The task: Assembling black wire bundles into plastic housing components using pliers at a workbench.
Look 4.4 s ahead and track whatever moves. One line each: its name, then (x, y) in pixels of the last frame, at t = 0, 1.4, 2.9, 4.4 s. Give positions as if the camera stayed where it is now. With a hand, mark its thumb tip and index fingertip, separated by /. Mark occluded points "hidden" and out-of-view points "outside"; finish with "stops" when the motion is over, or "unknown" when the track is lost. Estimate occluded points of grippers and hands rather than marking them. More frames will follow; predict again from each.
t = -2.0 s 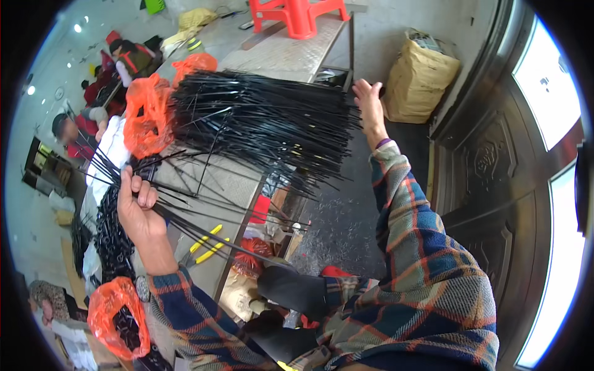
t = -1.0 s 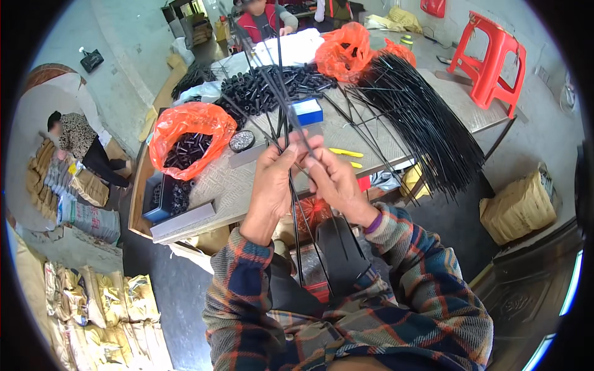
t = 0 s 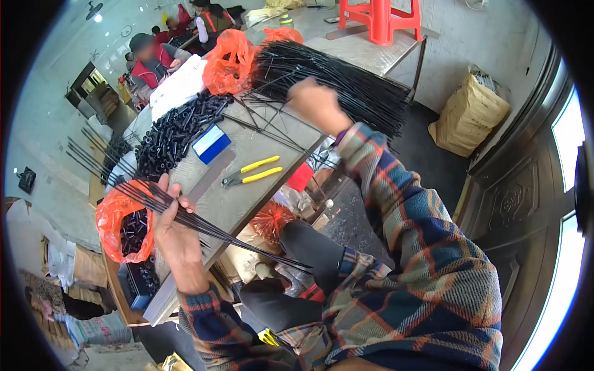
bundle of black umbrella ribs: (188, 219) (227, 207) (214, 250) (219, 235)
left hand: (167, 197)/(165, 178) (220, 189)/(232, 175) (168, 184)/(169, 168) (219, 243)/(211, 213)
right hand: (288, 112)/(292, 104) (292, 224)/(296, 222) (244, 274)/(240, 279) (206, 138)/(205, 138)

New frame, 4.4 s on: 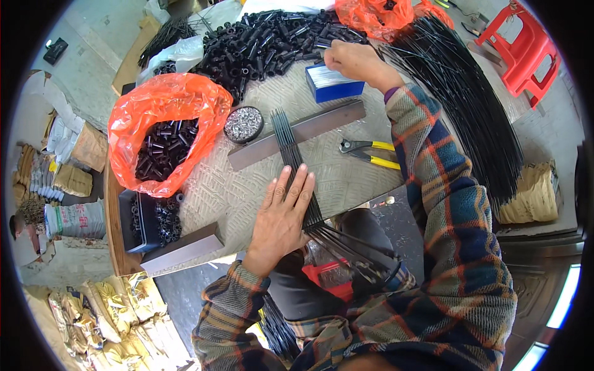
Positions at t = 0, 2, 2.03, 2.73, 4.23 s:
bundle of black umbrella ribs: (309, 209) (309, 218) (309, 218) (311, 219) (318, 226)
thin silver wire: hidden (281, 111) (281, 111) (282, 111) (291, 120)
left hand: (300, 216)/(313, 176) (314, 218)/(304, 172) (319, 222)/(304, 172) (319, 222)/(303, 174) (334, 241)/(313, 188)
right hand: (335, 67)/(332, 66) (292, 109)/(288, 108) (291, 110)/(288, 109) (303, 102)/(299, 105) (305, 114)/(298, 115)

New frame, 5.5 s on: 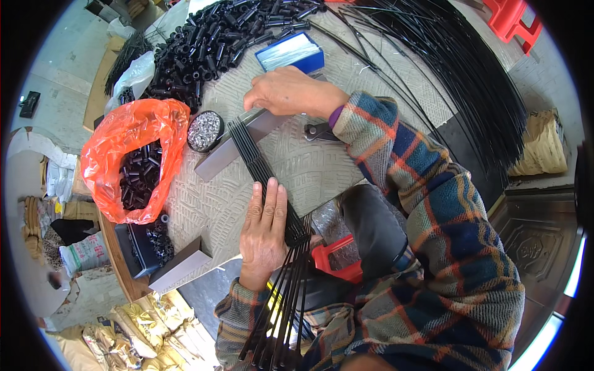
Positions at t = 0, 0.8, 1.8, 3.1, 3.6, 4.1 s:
bundle of black umbrella ribs: (295, 230) (295, 232) (299, 229) (294, 214) (286, 204) (291, 283)
thin silver wire: (241, 116) (243, 120) (246, 119) (237, 104) (237, 104) hidden
left hand: (312, 231)/(281, 188) (308, 235)/(279, 188) (318, 237)/(287, 188) (305, 216)/(284, 181) (308, 216)/(285, 178) (275, 263)/(253, 219)
right hand: (261, 104)/(250, 108) (250, 107)/(250, 108) (258, 105)/(248, 105) (269, 61)/(271, 59) (288, 39)/(283, 37) (331, 258)/(317, 274)

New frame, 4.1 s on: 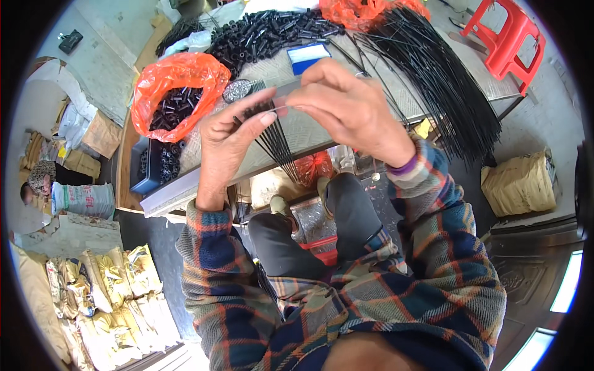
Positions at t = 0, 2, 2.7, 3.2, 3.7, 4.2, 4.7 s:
bundle of black umbrella ribs: (277, 147) (334, 205) (299, 204) (302, 208) (295, 220) (318, 255) (291, 235)
thin silver wire: hidden hidden hidden (290, 203) (290, 218) (287, 214) (283, 219)
thin silver wire: (277, 109) hidden hidden (287, 200) (287, 212) (283, 203) (272, 197)
left hand: (272, 120)/(270, 91) (257, 192)/(233, 180) (322, 245)/(325, 234) outside (287, 222)/(306, 212) (292, 204)/(301, 211) (272, 201)/(283, 206)
right hand: (305, 106)/(296, 101) (445, 230)/(440, 217) (315, 244)/(311, 239) (315, 245)/(309, 245) (322, 253)/(311, 246) (253, 106)/(239, 97) (226, 57)/(227, 46)

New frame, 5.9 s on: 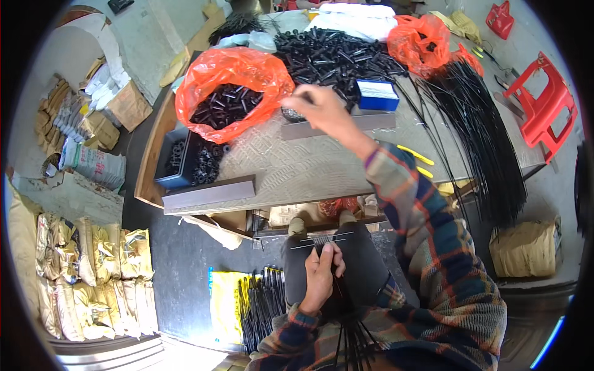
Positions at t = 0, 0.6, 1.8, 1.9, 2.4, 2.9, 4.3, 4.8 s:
bundle of black umbrella ribs: (342, 297) (333, 294) (360, 298) (363, 299) (362, 301) (356, 297) (354, 299) (350, 300)
thin silver wire: (320, 244) (310, 242) (353, 252) (357, 254) (361, 259) (346, 256) (338, 258) (334, 262)
thin silver wire: (327, 237) (317, 236) (356, 245) (360, 247) (358, 255) (347, 250) (342, 252) (338, 255)
long black plastic runner sleeve: (307, 97) hidden (365, 209) (366, 212) (361, 227) (389, 245) (361, 266) (354, 270)
short black plastic notch cap: hidden hidden (346, 235) (348, 239) (344, 254) (328, 249) (318, 253) (314, 258)
left hand: (328, 245)/(337, 252) (320, 243)/(330, 250) (342, 263)/(345, 258) (348, 265)/(348, 258) (349, 269)/(341, 261) (336, 265)/(327, 252) (323, 268)/(317, 258) (317, 274)/(316, 260)
right hand: (290, 105)/(294, 110) (247, 108)/(243, 104) (347, 232)/(337, 225) (350, 234)/(338, 227) (344, 254)/(335, 245) (377, 233)/(366, 230) (339, 269)/(336, 262) (333, 277)/(329, 274)

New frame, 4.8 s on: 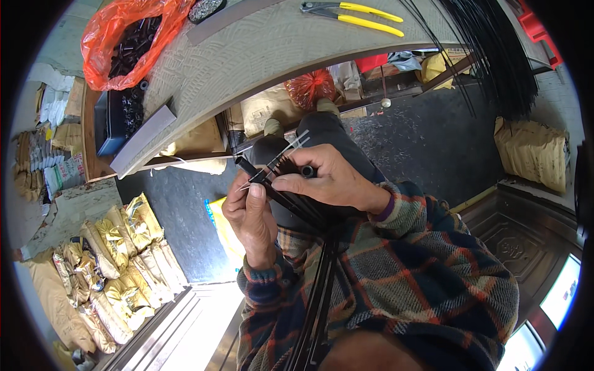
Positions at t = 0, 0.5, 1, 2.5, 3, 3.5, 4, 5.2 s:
bundle of black umbrella ribs: (311, 215) (324, 206) (316, 214) (302, 218) (308, 222) (310, 220) (216, 208) (227, 238)
thin silver wire: (277, 166) (304, 143) (290, 154) (274, 156) (260, 168) (257, 167) (267, 183) (231, 219)
thin silver wire: (281, 155) (308, 135) (292, 149) (275, 148) (256, 163) (252, 163) (266, 177) (224, 219)
long black plastic runner sleeve: (307, 172) (315, 77) (255, 131) (243, 143) (218, 164) (221, 168) (212, 175) (188, 226)
short black plastic notch cap: (249, 167) (287, 141) hidden hidden hidden hidden hidden hidden
left hand: (255, 188)/(255, 167) (288, 160)/(284, 136) (283, 169)/(272, 150) (266, 169)/(263, 148) (231, 193)/(244, 159) (231, 194)/(242, 161) (246, 199)/(206, 176) (205, 240)/(203, 218)
right hand: (277, 187)/(276, 182) (342, 28)/(294, 49) (251, 145)/(228, 116) (271, 168)/(256, 91) (257, 185)/(259, 187) (257, 189)/(251, 188) (246, 196)/(251, 187) (236, 233)/(231, 217)

